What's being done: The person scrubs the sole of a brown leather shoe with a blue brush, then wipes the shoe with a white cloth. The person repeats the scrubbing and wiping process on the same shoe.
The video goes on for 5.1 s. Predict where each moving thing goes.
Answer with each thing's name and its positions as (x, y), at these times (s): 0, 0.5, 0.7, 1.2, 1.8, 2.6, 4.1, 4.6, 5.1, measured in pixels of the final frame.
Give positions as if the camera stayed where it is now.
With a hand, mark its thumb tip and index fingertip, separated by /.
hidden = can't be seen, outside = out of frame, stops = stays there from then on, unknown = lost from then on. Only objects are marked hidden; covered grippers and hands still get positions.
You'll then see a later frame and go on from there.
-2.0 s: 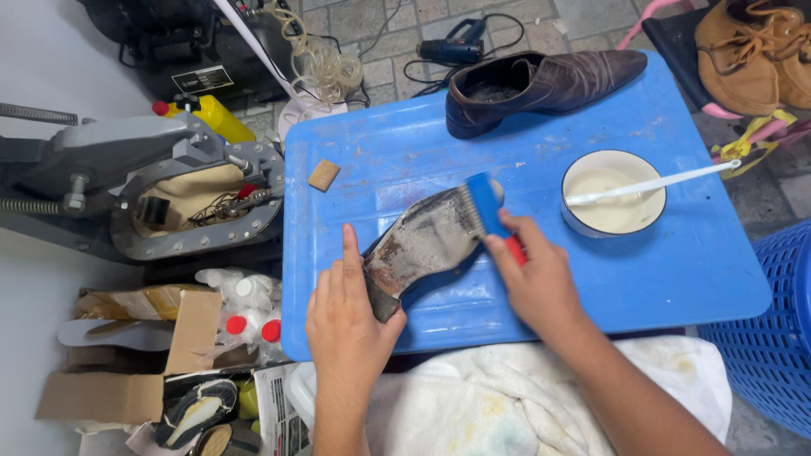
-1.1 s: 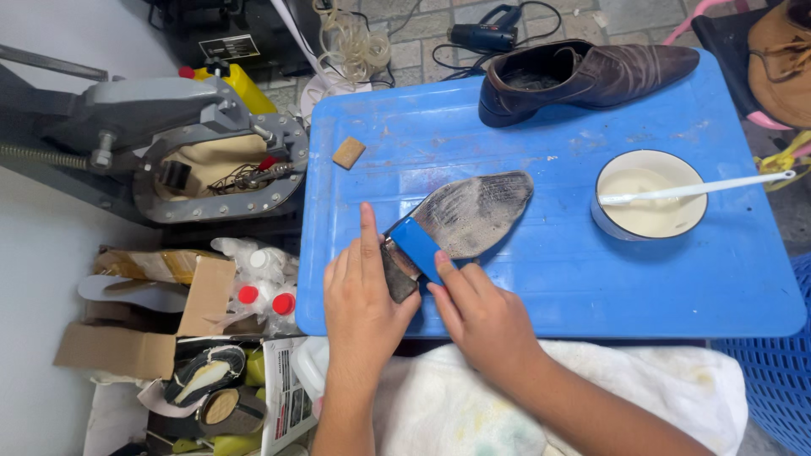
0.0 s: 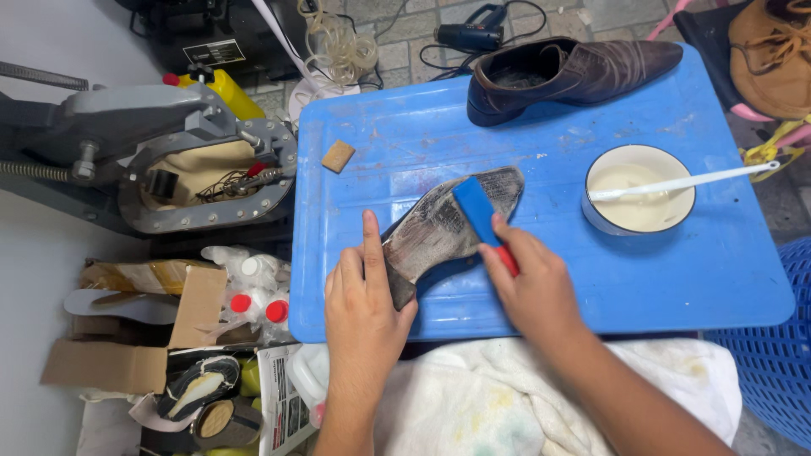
blue brush with red handle: (482, 218) (414, 264) (472, 219) (473, 231) (465, 253) (489, 239) (461, 233) (450, 236) (487, 245)
right hand: (477, 258)/(489, 227) (430, 297)/(434, 261) (483, 250)/(493, 220) (472, 267)/(482, 236) (478, 285)/(487, 254) (493, 267)/(505, 241) (472, 260)/(483, 228) (460, 273)/(464, 237) (495, 279)/(502, 246)

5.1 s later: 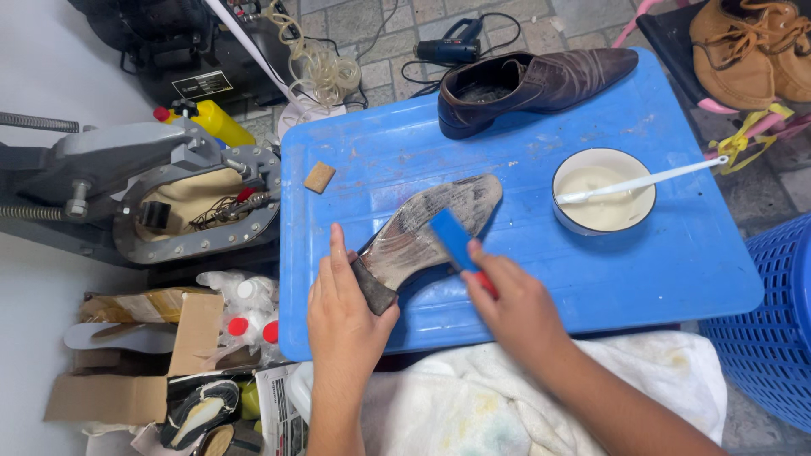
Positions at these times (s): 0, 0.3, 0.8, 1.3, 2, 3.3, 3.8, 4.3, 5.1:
blue brush with red handle: (459, 246) (454, 230) (476, 226) (421, 237) (416, 280) (419, 236) (436, 212) (424, 234) (488, 179)
right hand: (468, 278)/(473, 246) (461, 263)/(471, 233) (478, 261)/(485, 232) (430, 279)/(432, 242) (435, 313)/(428, 276) (434, 272)/(435, 238) (446, 243)/(450, 212) (444, 263)/(446, 234) (490, 199)/(501, 178)

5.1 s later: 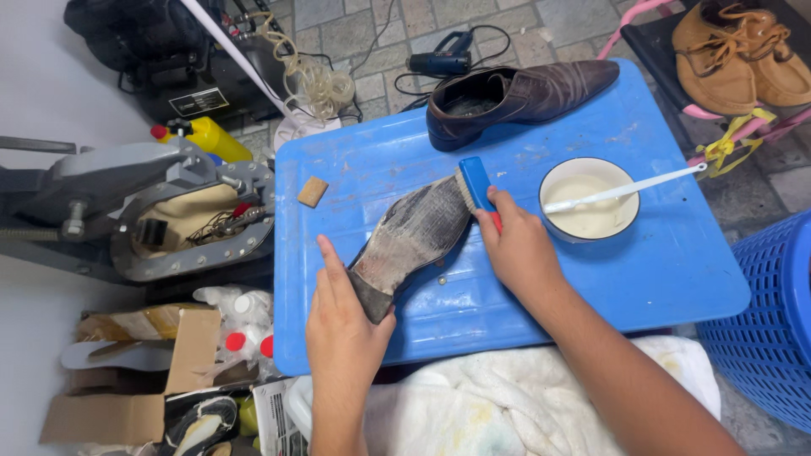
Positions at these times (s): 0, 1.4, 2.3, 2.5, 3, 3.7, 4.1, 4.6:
brown leather shoe: (408, 241) (370, 253) (364, 262) (369, 259) (364, 258) (350, 294) (338, 306) (387, 260)
blue brush with red handle: (479, 190) (553, 255) stops
stained white cloth: (507, 405) (507, 405) (507, 405) (576, 409) (516, 357) (460, 354) (432, 374) (435, 378)
white enamel bowl: (589, 201) (591, 206) (615, 169) stops
left hand: (390, 310)/(314, 237) (359, 324)/(295, 272) (345, 334)/(249, 279) (349, 328)/(281, 259) (340, 322)/(240, 263) (334, 347)/(260, 284) (343, 346)/(284, 287) (348, 341)/(279, 272)
right hand: (480, 209)/(491, 189) (579, 260)/(665, 224) (752, 330)/(768, 346) (701, 393)/(724, 399) (566, 309)/(552, 281) (405, 283)/(411, 218) (344, 313)/(323, 273) (370, 342)/(339, 306)

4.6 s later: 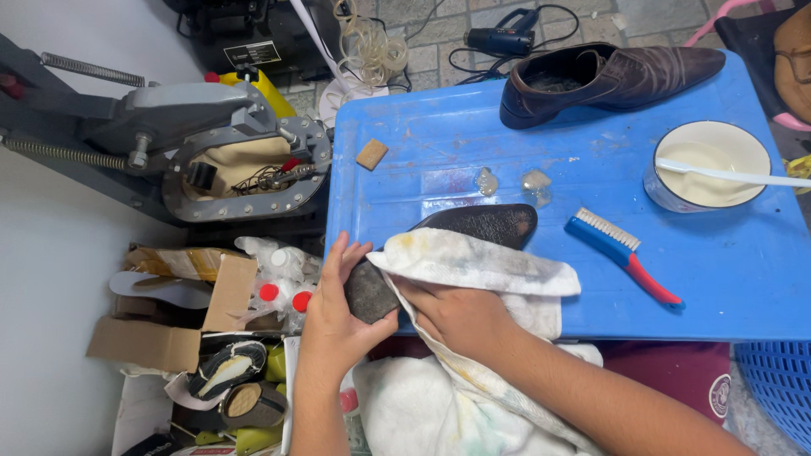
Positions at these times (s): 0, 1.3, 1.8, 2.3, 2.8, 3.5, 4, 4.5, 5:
brown leather shoe: (450, 234) (444, 242) (437, 255) (431, 251) (371, 212) (379, 213) (436, 243) (484, 203) (456, 208)
stained white cloth: (475, 361) (480, 371) (512, 345) (524, 343) (524, 338) (527, 353) (529, 344) (489, 352) (487, 360)
left hand: (397, 311)/(341, 231) (405, 318)/(359, 236) (404, 316)/(368, 233) (396, 304)/(326, 227) (354, 290)/(225, 251) (356, 287)/(232, 247) (397, 296)/(349, 212) (407, 309)/(352, 203) (408, 289)/(325, 201)
right hand: (418, 316)/(392, 275) (446, 326)/(408, 293) (513, 265)/(490, 208) (526, 250)/(526, 195) (498, 198)/(517, 158) (520, 260)/(497, 243) (506, 222)/(518, 198) (404, 279)/(391, 244) (387, 302)/(394, 264)

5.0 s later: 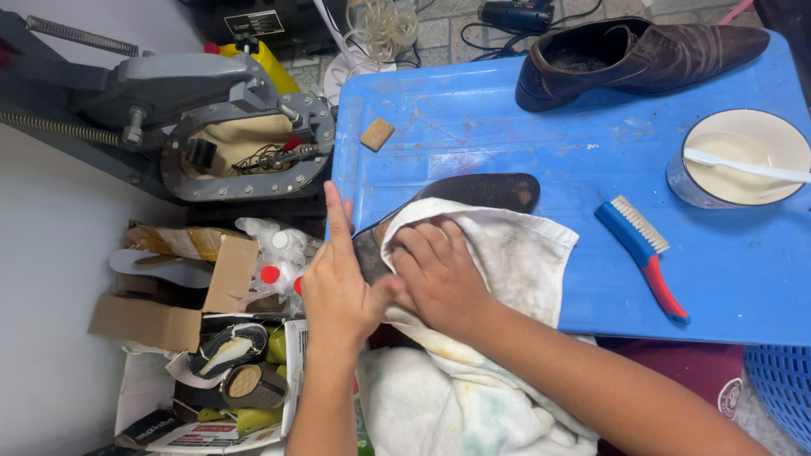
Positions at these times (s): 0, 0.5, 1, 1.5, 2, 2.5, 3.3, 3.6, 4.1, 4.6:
brown leather shoe: (463, 196) (427, 217) (486, 203) (499, 201) (437, 231) (421, 225) (459, 273) (442, 253) (432, 242) (416, 255)
stained white cloth: (488, 355) (501, 345) (483, 350) (480, 346) (512, 337) (509, 354) (516, 377) (524, 364) (510, 343) (501, 358)
left hand: (408, 282)/(322, 185) (388, 248)/(307, 180) (391, 261)/(330, 195) (393, 251)/(340, 198) (415, 263)/(345, 203) (379, 281)/(293, 215) (382, 307)/(355, 210) (377, 281)/(348, 217) (385, 236)/(347, 199) (423, 409)/(394, 383)
right hand: (386, 291)/(395, 252) (462, 251)/(481, 216) (420, 278)/(390, 229) (415, 265)/(400, 221) (506, 223)/(523, 171) (544, 235)/(539, 215) (517, 310)/(559, 223) (558, 273)/(568, 254) (481, 247)/(483, 207) (464, 262)/(459, 221)

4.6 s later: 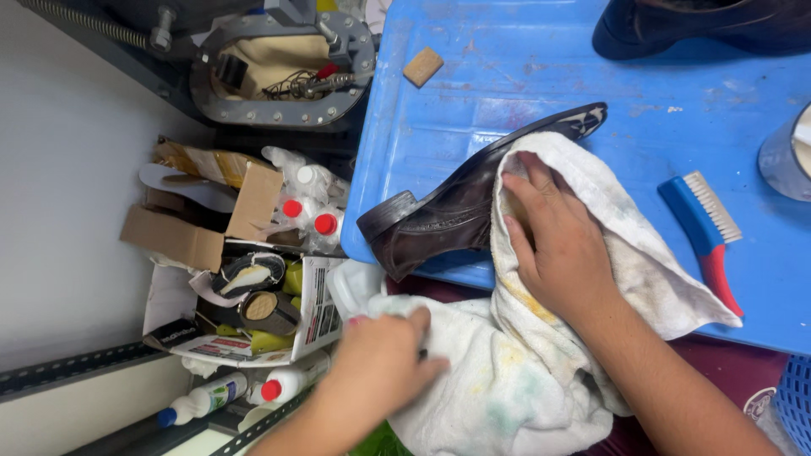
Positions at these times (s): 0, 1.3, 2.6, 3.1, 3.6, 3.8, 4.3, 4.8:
brown leather shoe: (456, 209) (458, 203) (490, 193) (501, 190) (480, 194) (488, 192) (430, 232) (445, 189)
stained white cloth: (532, 329) (546, 323) (538, 314) (547, 309) (536, 317) (545, 311) (540, 316) (542, 308)
left hand: (440, 365)/(414, 335) (467, 366)/(460, 348) (496, 253)/(478, 153) (497, 254)/(477, 150) (471, 251)/(477, 148) (447, 251)/(464, 154) (395, 238)/(446, 194) (380, 204)/(424, 185)
right hand: (507, 223)/(510, 176) (499, 236)/(497, 190) (549, 178)/(571, 127) (573, 149)/(595, 116) (503, 209)/(511, 164) (566, 172)/(597, 118) (505, 218)/(503, 162) (550, 192)/(564, 146)

